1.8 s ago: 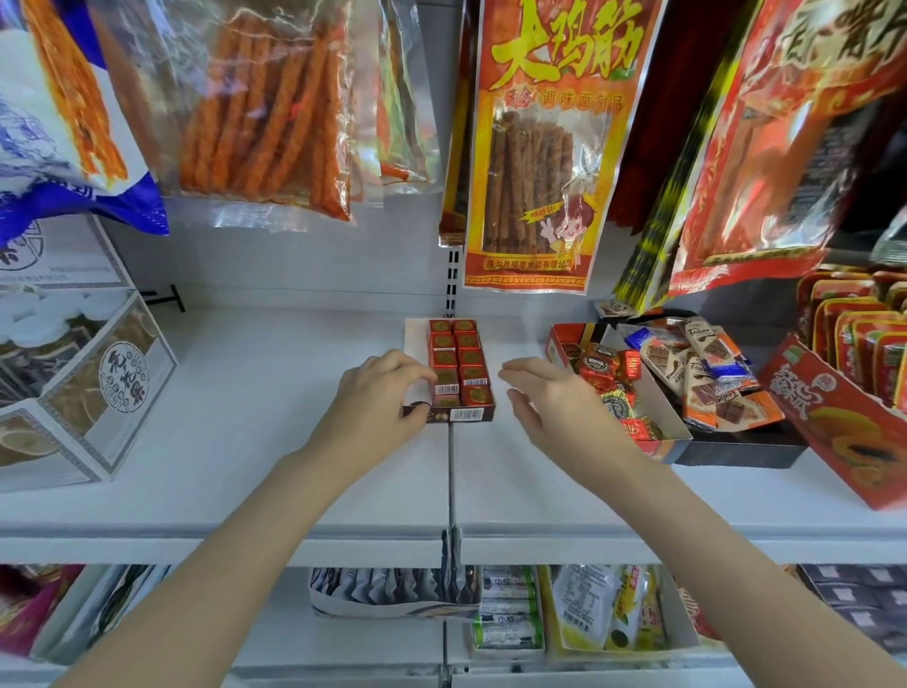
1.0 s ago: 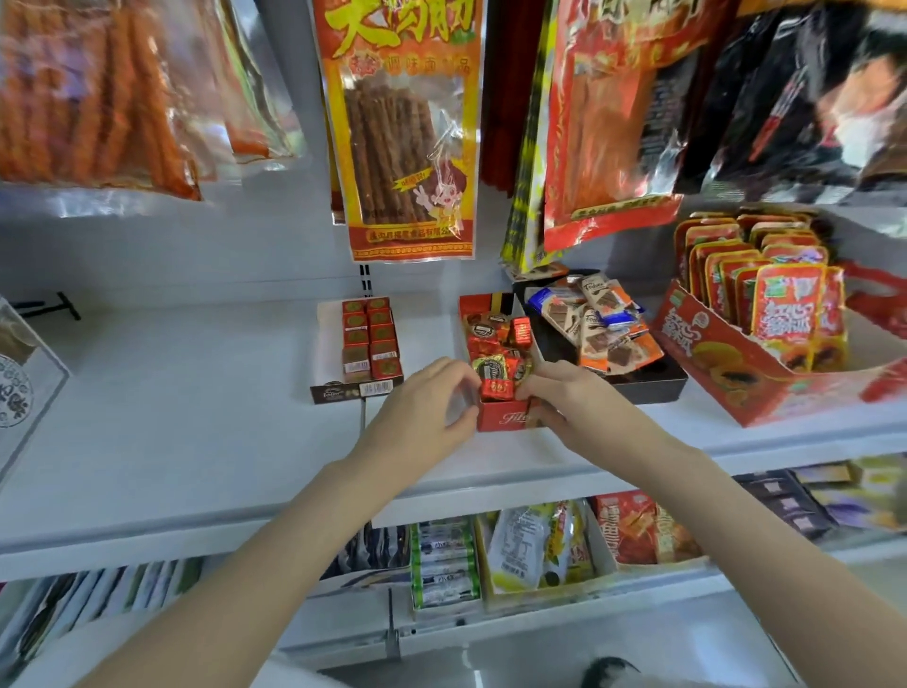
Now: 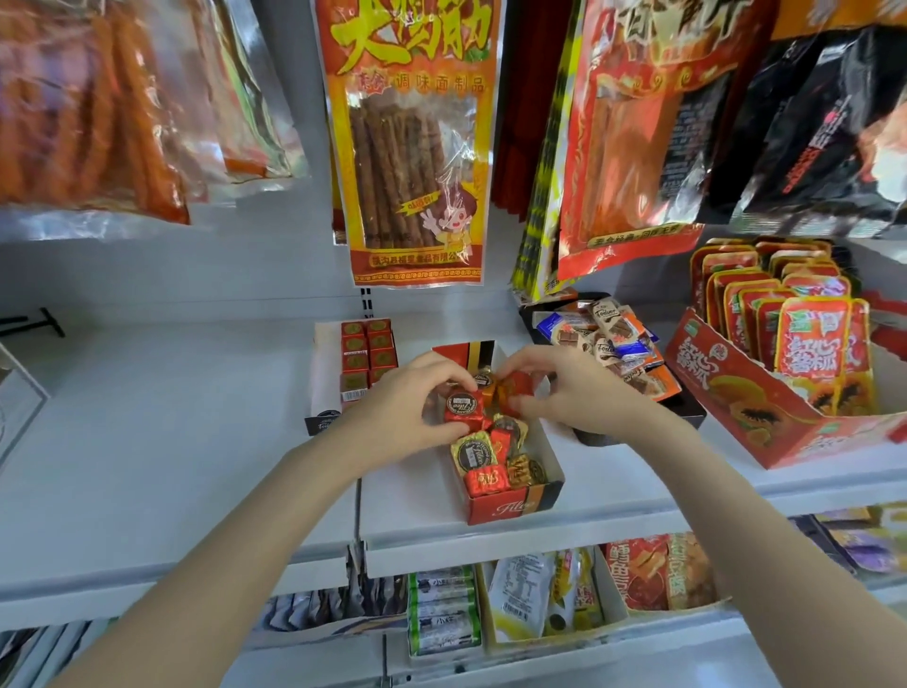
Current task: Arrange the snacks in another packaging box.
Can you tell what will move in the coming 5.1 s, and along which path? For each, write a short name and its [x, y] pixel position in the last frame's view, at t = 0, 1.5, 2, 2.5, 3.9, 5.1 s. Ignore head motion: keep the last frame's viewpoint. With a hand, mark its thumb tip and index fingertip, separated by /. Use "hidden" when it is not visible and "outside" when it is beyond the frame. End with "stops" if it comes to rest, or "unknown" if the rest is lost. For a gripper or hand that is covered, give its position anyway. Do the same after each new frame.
orange foil chocolate: hidden hidden hidden hidden [526, 377] [453, 378]
red foil chocolate: [463, 406] [426, 352] [492, 356] [464, 355] [492, 381] [488, 374]
red foil chocolate: [516, 386] [509, 369] [533, 396] [500, 366] [559, 361] [524, 340]
gold foil chocolate: hidden [495, 388] [510, 419] stops
left hand: [472, 422]/[484, 385] [437, 367]/[439, 329] [499, 369]/[508, 333] [464, 373]/[467, 341] [503, 383]/[506, 356] [457, 391]/[456, 356]
right hand: [507, 400]/[492, 375] [497, 408]/[482, 376] [516, 433]/[492, 398] [478, 391]/[492, 352] [522, 387]/[516, 357] [495, 360]/[505, 327]

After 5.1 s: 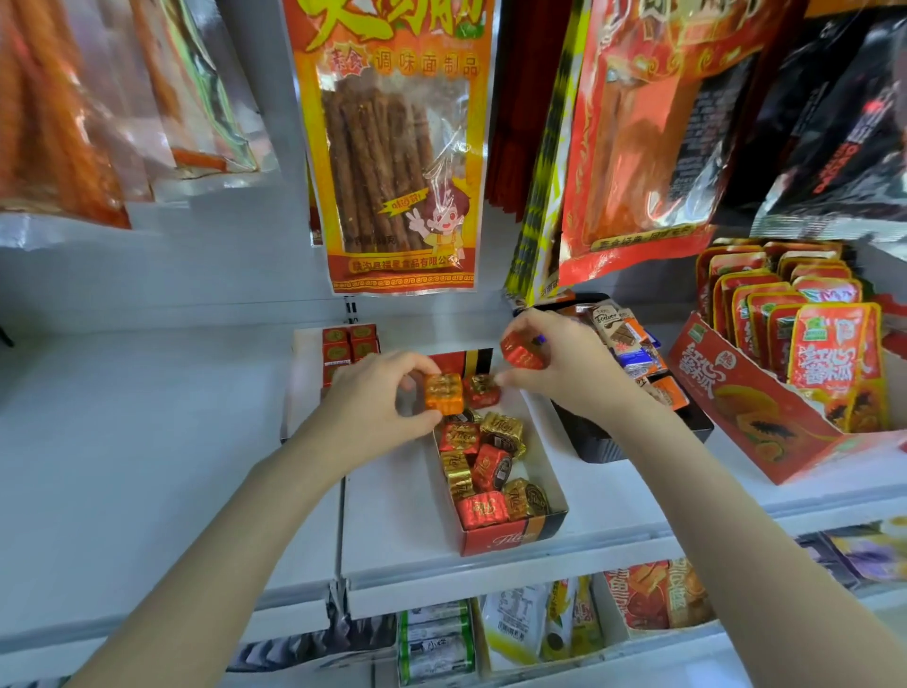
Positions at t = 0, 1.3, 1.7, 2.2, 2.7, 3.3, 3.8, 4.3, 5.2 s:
orange foil chocolate: [444, 393] [440, 384] [436, 385] [435, 386] [434, 386] [436, 376] [416, 358] [435, 376] [433, 381]
red foil chocolate: [522, 353] [475, 373] stops
red foil chocolate: [459, 438] [459, 438] [459, 438] [459, 438] [459, 438] [459, 438] [457, 417] stops
red foil chocolate: [492, 467] [492, 467] [492, 467] [492, 467] [492, 467] [495, 437] [475, 440] [445, 446] [445, 446]
gold foil chocolate: [502, 431] [493, 409] [486, 410] [510, 401] [487, 403] stops
gold foil chocolate: [524, 499] [524, 499] [524, 499] [524, 499] [524, 499] [524, 499] [524, 499] [519, 453] [493, 440]
left hand: [447, 407]/[446, 368] [446, 401]/[437, 361] [442, 403]/[435, 366] [441, 404]/[432, 365] [442, 401]/[432, 362] [443, 391]/[434, 357] [426, 372]/[414, 342] [445, 392]/[434, 360] [438, 396]/[427, 359]
right hand: [489, 372]/[499, 336] [481, 421]/[485, 386] [487, 410]/[481, 400] [496, 426]/[492, 386] [483, 415]/[485, 394] [495, 446]/[481, 409] [462, 437]/[457, 397] [494, 467]/[503, 438] [465, 445]/[457, 391]

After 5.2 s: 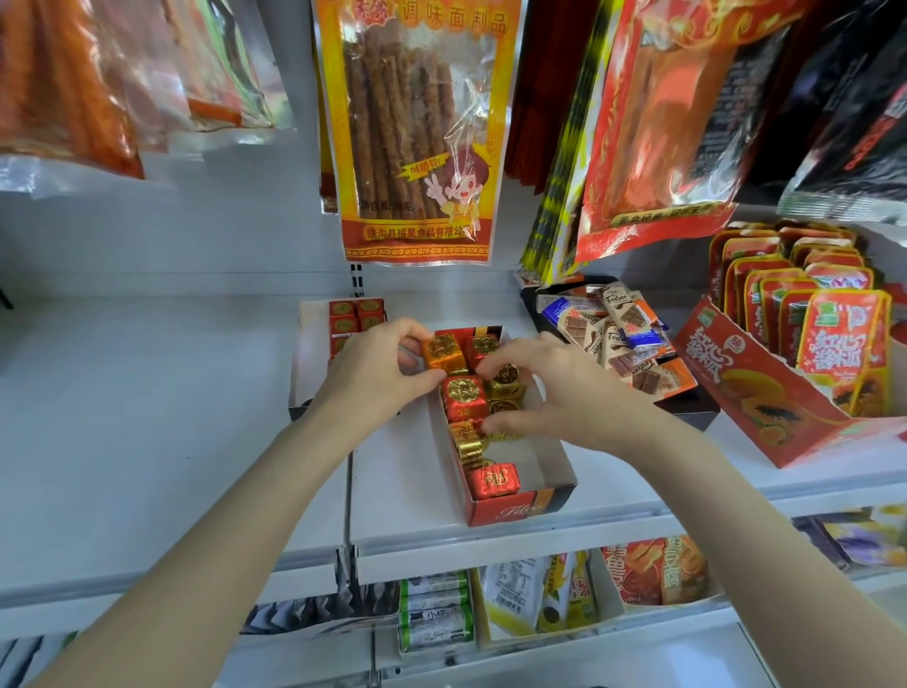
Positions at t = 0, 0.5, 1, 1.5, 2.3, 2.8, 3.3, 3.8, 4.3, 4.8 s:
orange foil chocolate: [444, 355] [465, 359] [449, 366] [455, 361] [455, 353] stops
red foil chocolate: [463, 396] [530, 457] [539, 475] stops
red foil chocolate: [493, 481] [493, 481] [493, 481] [493, 481] [493, 481] [493, 481] [493, 481] [493, 481] [494, 458] [478, 433]
red foil chocolate: [469, 409] [469, 409] [469, 409] [469, 409] [465, 397] [454, 361] [465, 384] [465, 380] stops
gold foil chocolate: [466, 443] [466, 443] [467, 440] [473, 441] [475, 430] [468, 427] [561, 382] [528, 439] [523, 443] [519, 441]
left hand: [448, 370]/[437, 333] [471, 378]/[462, 338] [457, 384]/[446, 351] [464, 365]/[458, 331] [473, 401]/[476, 358] [463, 372]/[451, 348] [484, 382]/[486, 361] [500, 414]/[499, 421] [511, 467]/[495, 455] [491, 410]/[471, 412]
right hand: [476, 418]/[468, 365] [529, 477]/[505, 441] [467, 451]/[444, 418] [473, 463]/[454, 430] [508, 431]/[487, 416] [467, 450]/[476, 422] [558, 406]/[535, 371] [525, 448]/[531, 426] [529, 441]/[521, 429] [537, 482]/[505, 464]

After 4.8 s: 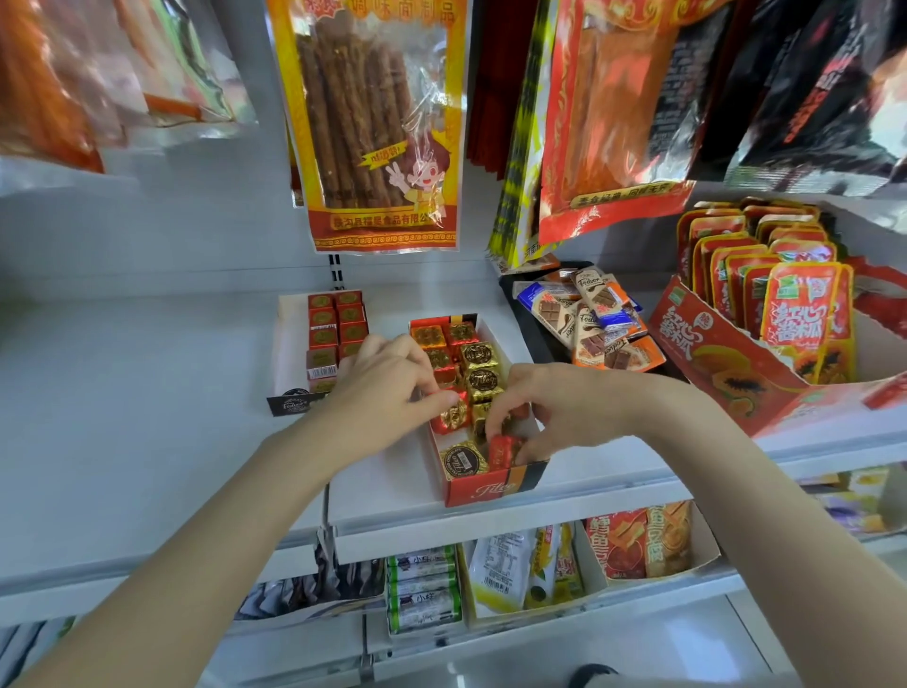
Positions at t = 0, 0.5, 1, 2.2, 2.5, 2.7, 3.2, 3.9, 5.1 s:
red foil chocolate: [503, 451] [463, 381] [457, 380] [448, 380] [449, 379] [449, 380] [448, 380] [446, 377] [458, 364]
gold foil chocolate: [462, 460] [462, 460] [462, 460] [462, 460] [462, 460] [462, 460] [462, 460] [483, 427] [496, 414]
left hand: [463, 392]/[446, 396] [433, 366]/[432, 360] [450, 386]/[438, 361] [452, 381]/[433, 353] [453, 381]/[434, 354] [453, 382]/[434, 355] [453, 383]/[434, 355] [448, 384]/[430, 357] [448, 391]/[429, 365]
right hand: [509, 458]/[478, 443] [455, 377]/[431, 353] [456, 364]/[451, 353] [498, 432]/[504, 421] [496, 429]/[477, 394] [492, 438]/[489, 418] [485, 447]/[484, 426] [477, 439]/[463, 416] [455, 374]/[445, 325]

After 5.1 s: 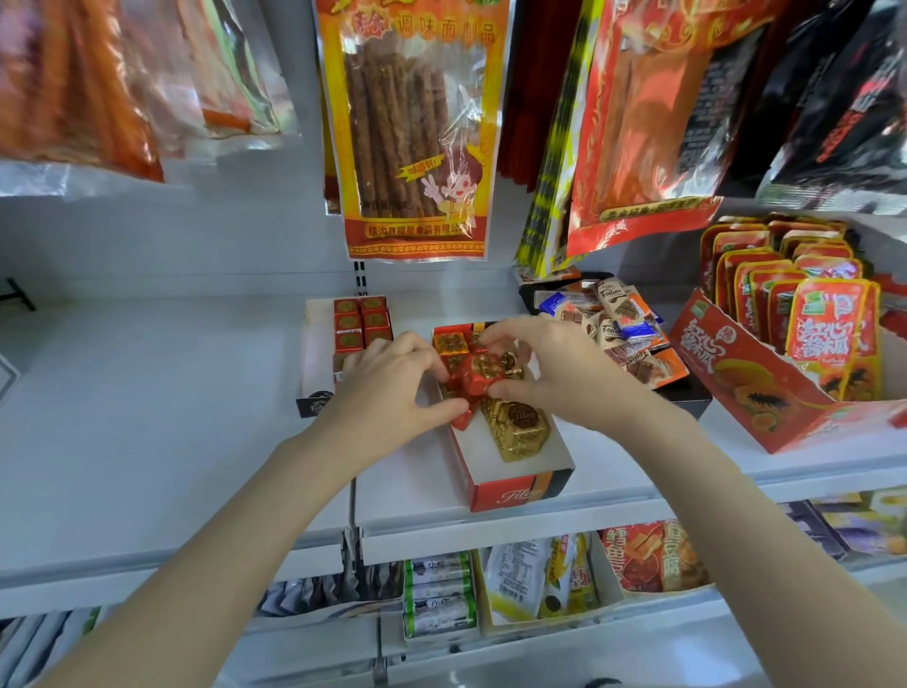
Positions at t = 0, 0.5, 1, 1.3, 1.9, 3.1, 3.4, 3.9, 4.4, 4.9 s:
red foil chocolate: [484, 341] [484, 341] [484, 341] [484, 341] [484, 341] [478, 339] [490, 318] [485, 458] [492, 456] [492, 456]
red foil chocolate: [483, 372] [556, 367] [568, 376] [565, 384] [558, 430] [535, 444] stops
red foil chocolate: [461, 411] [464, 392] [503, 461] [521, 465] [531, 464] [456, 368] [456, 364] [455, 368] [461, 372] [524, 326]
left hand: [474, 398]/[455, 372] [483, 385]/[449, 377] [510, 440]/[497, 444] [536, 451]/[498, 449] [527, 446]/[506, 462] [465, 374]/[462, 329] [466, 365]/[469, 324] [465, 379]/[458, 350] [438, 371]/[448, 339] [460, 351]/[469, 318]
right hand: [482, 382]/[472, 333] [550, 384]/[543, 349] [561, 387]/[548, 356] [557, 394]/[544, 367] [562, 441]/[544, 409] [477, 353]/[473, 313] [479, 333]/[488, 297] [478, 472]/[473, 454] [458, 380]/[438, 341] [523, 339]/[510, 298]

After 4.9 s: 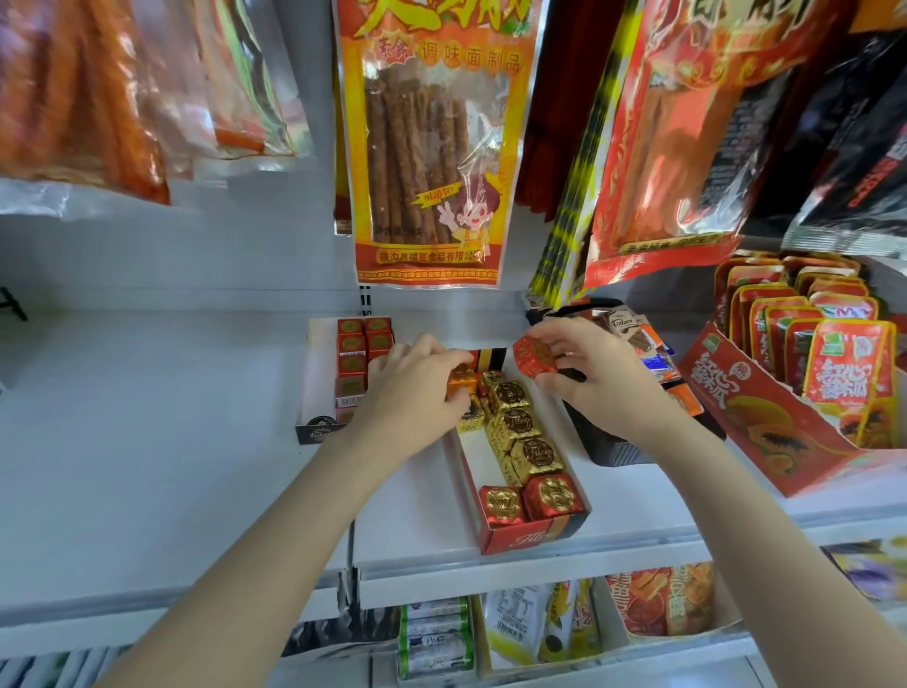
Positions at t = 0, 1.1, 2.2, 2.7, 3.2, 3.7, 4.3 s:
orange foil chocolate: [461, 379] [455, 382] [469, 393] [496, 467] [496, 482] stops
red foil chocolate: [534, 356] hidden hidden [489, 388] stops
left hand: [467, 379]/[477, 344] [460, 384]/[458, 348] [438, 372]/[441, 359] [449, 384]/[450, 362] stops
right hand: [533, 369]/[520, 326] [492, 365]/[485, 361] [462, 398]/[456, 374] [491, 481]/[478, 447] [491, 361]/[489, 358] [502, 366]/[487, 371] [479, 379]/[479, 365]

